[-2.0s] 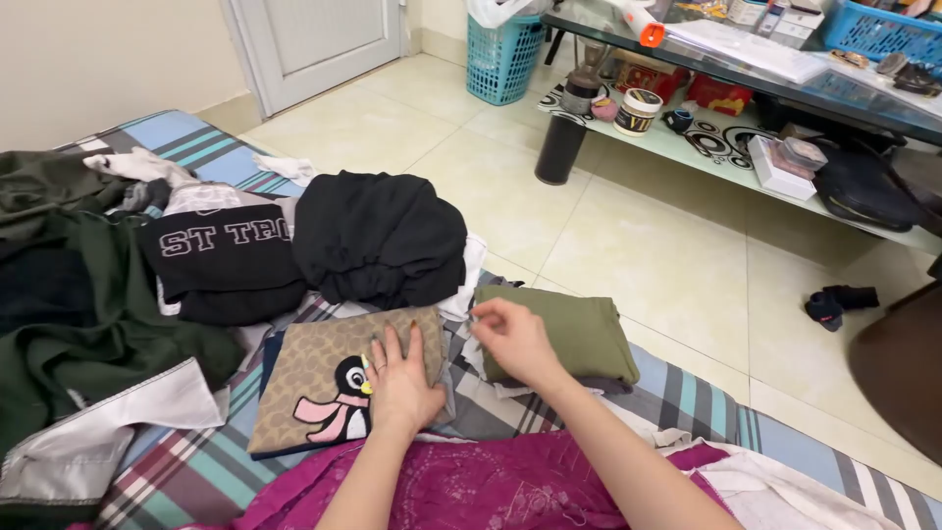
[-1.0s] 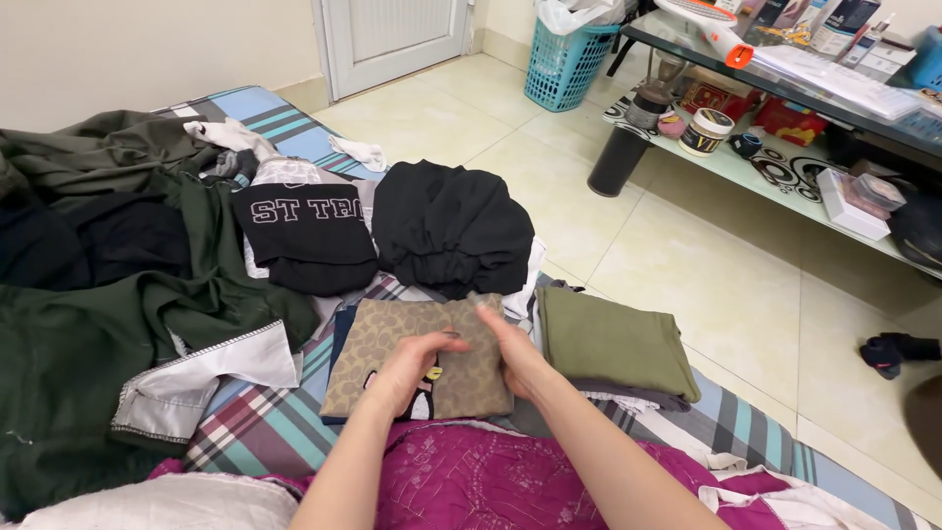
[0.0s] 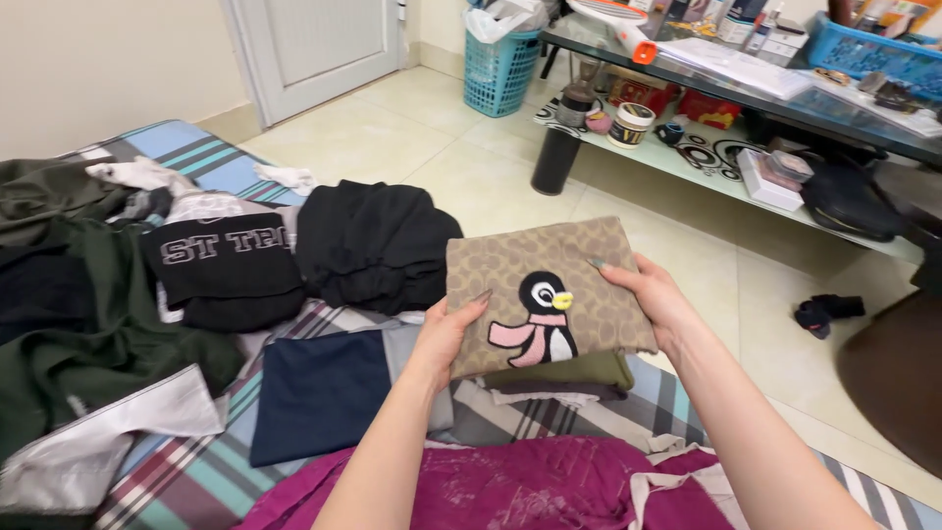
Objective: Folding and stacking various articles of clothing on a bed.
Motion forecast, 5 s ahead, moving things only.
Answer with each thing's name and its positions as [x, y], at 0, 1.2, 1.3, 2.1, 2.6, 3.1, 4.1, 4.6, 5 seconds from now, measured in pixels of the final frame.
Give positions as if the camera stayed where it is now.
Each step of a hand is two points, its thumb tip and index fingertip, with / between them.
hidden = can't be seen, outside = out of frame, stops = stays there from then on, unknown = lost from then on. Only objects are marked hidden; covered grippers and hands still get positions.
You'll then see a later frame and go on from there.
tan patterned penguin shirt: [548, 294] [534, 341] [534, 341] [534, 341] [534, 341] hidden hidden hidden hidden
folded navy and gray garment: [346, 390] [346, 390] [346, 390] [363, 383] [445, 297] [543, 331] stops
left hand: [481, 301]/[485, 291] [385, 360]/[356, 335] [358, 369]/[320, 344] [318, 370]/[309, 376] [383, 267]/[385, 266] [494, 301]/[474, 294] [548, 318]/[534, 280] [556, 323]/[517, 282] [550, 317]/[499, 280]
right hand: [605, 270]/[598, 255] [459, 313]/[466, 291] [423, 335]/[441, 310] [393, 358]/[412, 354] [499, 264]/[507, 250] [589, 310]/[614, 299] [551, 306]/[568, 274] [553, 310]/[585, 288] [558, 309]/[593, 286]

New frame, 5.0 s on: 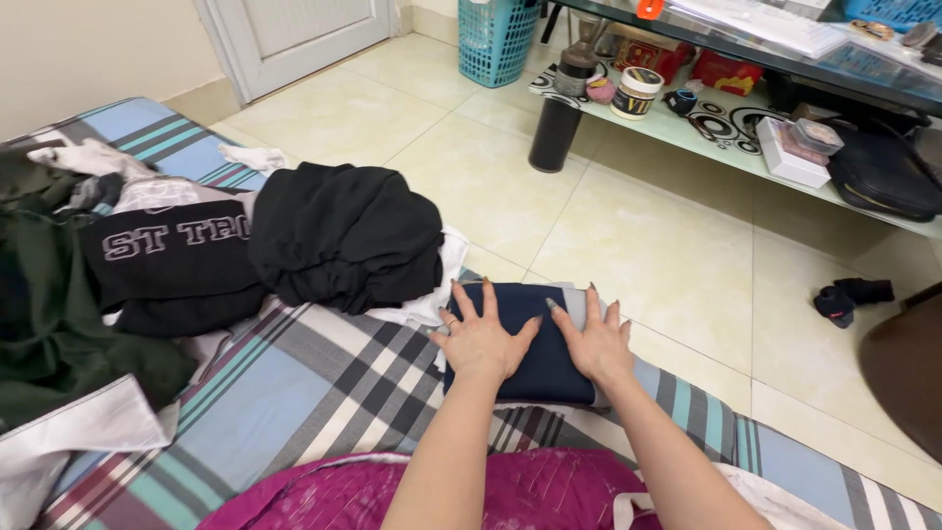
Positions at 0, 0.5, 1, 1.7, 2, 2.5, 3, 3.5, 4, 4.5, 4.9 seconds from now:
bunched black garment: [347, 236] [347, 236] [347, 236] [349, 252] [347, 245] [342, 239] [348, 235] [415, 224] [534, 203] [576, 227] [536, 326]
left hand: [540, 324]/[484, 280] [473, 317]/[478, 277] [402, 283]/[352, 208] [339, 231]/[344, 232] [404, 281]/[365, 222] [310, 223]/[316, 216] [402, 280]/[390, 251] [352, 202]/[316, 225] [388, 211]/[401, 220] [509, 241]/[507, 234] [464, 298]/[473, 305]
right hand: [552, 311]/[592, 283] [536, 286]/[560, 257] [459, 231]/[461, 232] [433, 253]/[443, 270] [399, 230]/[411, 237] [439, 224]/[431, 251] [394, 209]/[373, 232] [482, 205]/[463, 205] [624, 180]/[597, 178] [656, 186]/[629, 190] [590, 333]/[573, 338]

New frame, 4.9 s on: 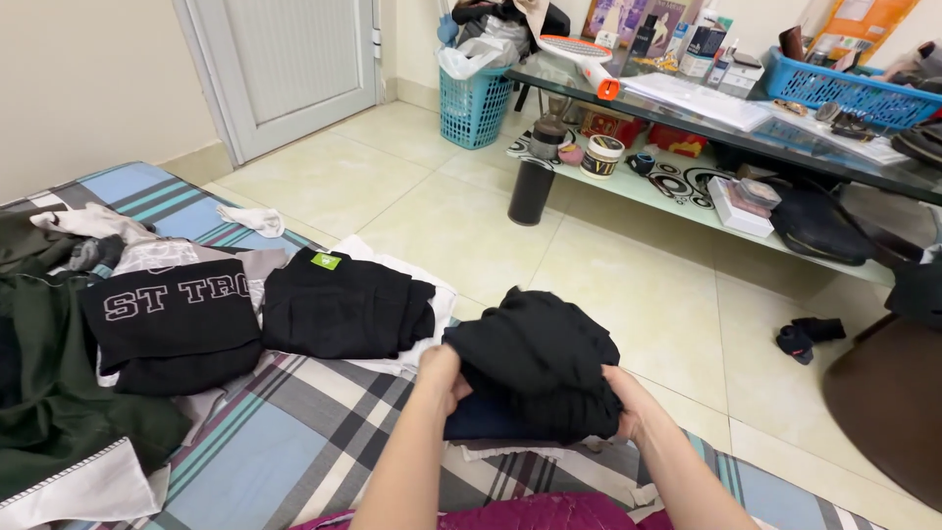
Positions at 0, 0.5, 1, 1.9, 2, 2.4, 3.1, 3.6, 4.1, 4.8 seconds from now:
folded black garment with green tag: [347, 306] [347, 306] [347, 306] [347, 306] [347, 306] [364, 297] [389, 283] [509, 253] [549, 342] [541, 356]
left hand: [463, 336]/[470, 343] [554, 328]/[546, 273] [554, 365]/[534, 315] [393, 369]/[371, 293] [385, 366]/[375, 296] [383, 317]/[381, 292] [298, 317]/[300, 332] [391, 228]/[445, 226] [505, 342]/[460, 303] [521, 358]/[467, 275]
right hand: [581, 366]/[566, 371] [574, 332]/[573, 323] [547, 330]/[567, 304] [443, 282]/[443, 281] [430, 291]/[430, 296] [429, 289]/[419, 311] [428, 254]/[424, 256] [560, 232]/[545, 240] [599, 350]/[585, 358] [582, 339]/[613, 284]

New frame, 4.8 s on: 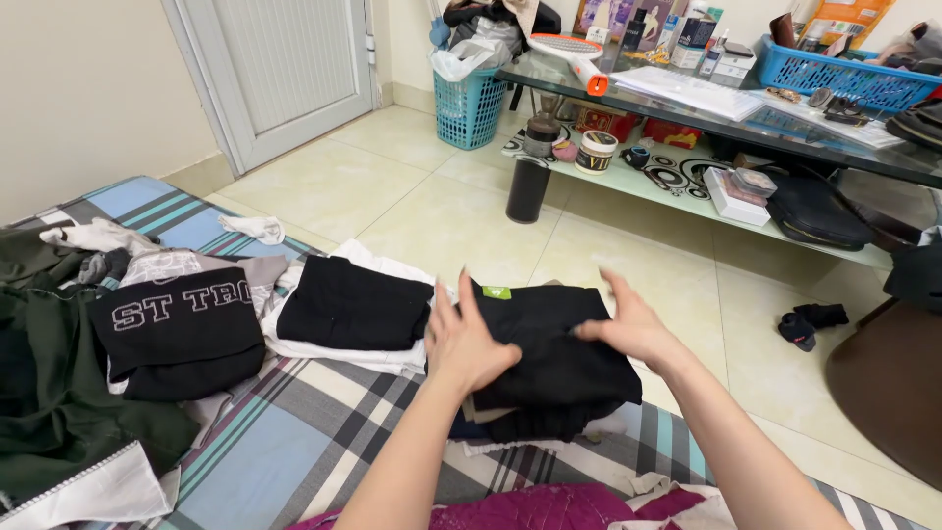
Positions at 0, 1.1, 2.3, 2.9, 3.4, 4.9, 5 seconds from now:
plain black folded garment: [353, 305] [353, 305] [425, 266] [538, 242] [535, 325] [520, 334] [520, 334]
left hand: [513, 357]/[458, 277] [406, 340]/[394, 286] [457, 245]/[444, 232] [451, 228]/[476, 250] [486, 320]/[424, 289] [523, 337]/[498, 297] [522, 338]/[497, 296]
right hand: [575, 336]/[605, 279] [442, 280]/[455, 261] [460, 186]/[434, 231] [609, 217]/[582, 217] [592, 310]/[598, 313] [526, 320]/[532, 297] [537, 304]/[581, 266]

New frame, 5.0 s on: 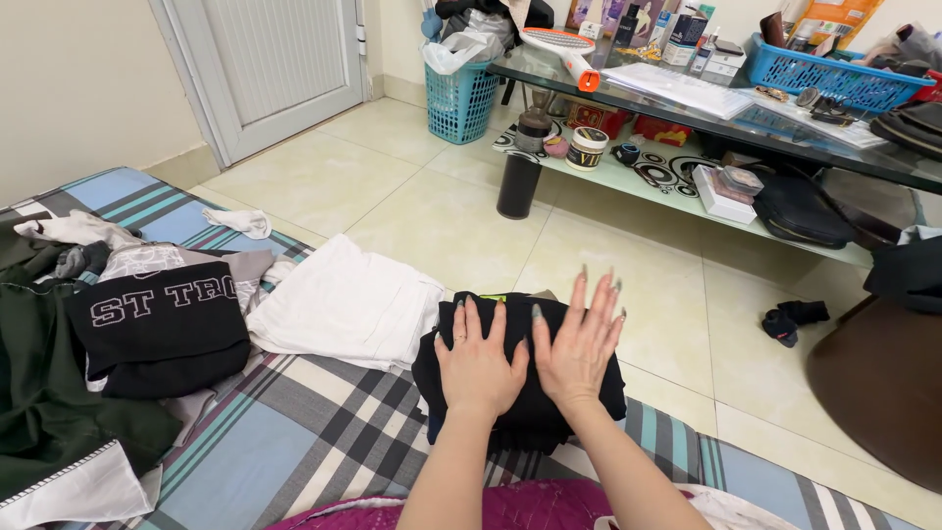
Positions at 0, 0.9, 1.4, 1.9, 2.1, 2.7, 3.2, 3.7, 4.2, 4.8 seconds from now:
black shirt with ST TRO lettering: [162, 328] [162, 328] [162, 328] [162, 328] [162, 328] [183, 317] [270, 305] [324, 252] [355, 306] [329, 262]
left hand: [522, 346]/[496, 302] [519, 347]/[494, 303] [489, 350]/[474, 307] [253, 336]/[222, 306] [179, 339]/[107, 318] [209, 325]/[187, 335] [235, 273]/[262, 276] [289, 241]/[290, 220] [324, 329]/[291, 287] [359, 289]/[299, 263]
right hand: [537, 312]/[582, 273] [522, 323]/[537, 301] [521, 312]/[537, 291] [320, 309]/[333, 257] [248, 365]/[248, 291] [226, 382]/[231, 308] [361, 272]/[314, 308] [360, 225]/[373, 196] [373, 310]/[411, 289] [357, 246]/[338, 212]

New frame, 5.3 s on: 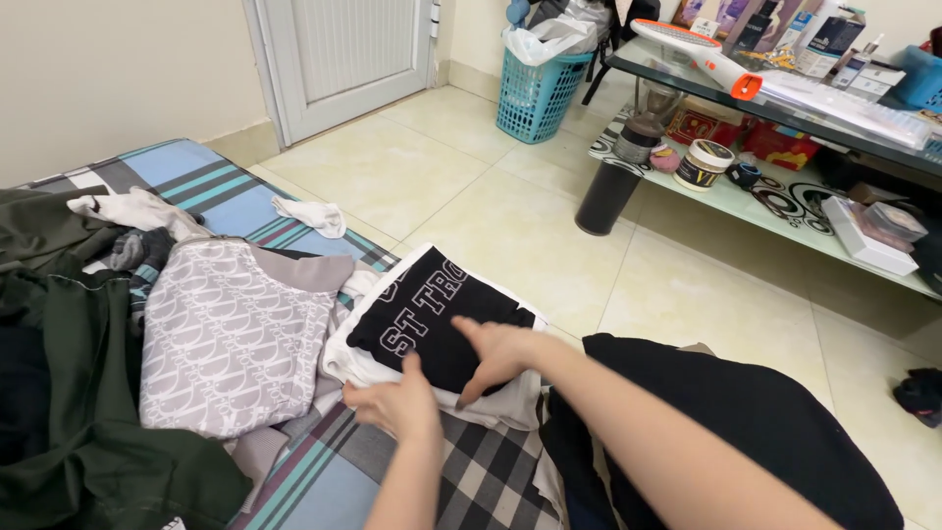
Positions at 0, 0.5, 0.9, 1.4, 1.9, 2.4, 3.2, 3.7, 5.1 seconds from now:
plain black folded garment: [743, 434] [743, 434] [743, 434] [743, 434] [769, 479] [778, 465] [761, 436] [784, 312] [434, 364]
left hand: [414, 357]/[346, 388] [396, 379]/[342, 397] [420, 395]/[330, 408] [595, 406]/[588, 394] [653, 421]/[620, 435] [686, 381]/[658, 397] [674, 373]/[661, 362] [685, 241]/[681, 215] [557, 389]/[559, 391]
right hand: [467, 407]/[458, 314] [458, 399]/[441, 348] [502, 424]/[479, 354] [710, 441]/[690, 392] [709, 442]/[693, 396] [773, 475]/[753, 384] [795, 521]/[789, 444] outside/[721, 377] [588, 402]/[579, 350]

